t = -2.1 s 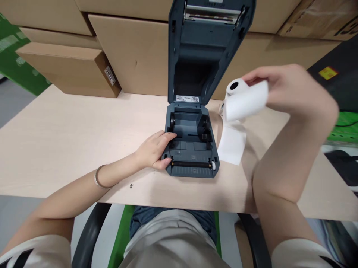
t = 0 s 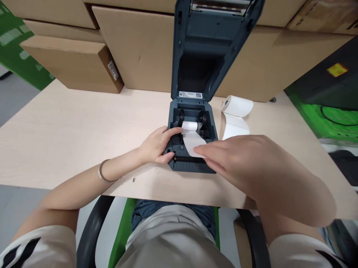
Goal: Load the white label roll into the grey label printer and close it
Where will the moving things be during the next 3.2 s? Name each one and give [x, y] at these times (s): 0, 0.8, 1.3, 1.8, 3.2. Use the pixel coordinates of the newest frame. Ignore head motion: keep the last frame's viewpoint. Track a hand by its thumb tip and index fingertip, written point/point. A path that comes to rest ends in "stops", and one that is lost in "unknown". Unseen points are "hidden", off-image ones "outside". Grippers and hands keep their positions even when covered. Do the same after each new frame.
grey label printer lid: [209, 43] [209, 43] [215, 50] [197, 130] [220, 51]
left hand: [174, 158]/[182, 130] [183, 175]/[188, 172] [180, 175]/[183, 174] [181, 166]/[191, 161] [182, 177]/[183, 178]
right hand: [217, 160]/[202, 163] [255, 41]/[243, 58] [261, 39]/[214, 54] [201, 142]/[181, 98] [229, 52]/[243, 14]

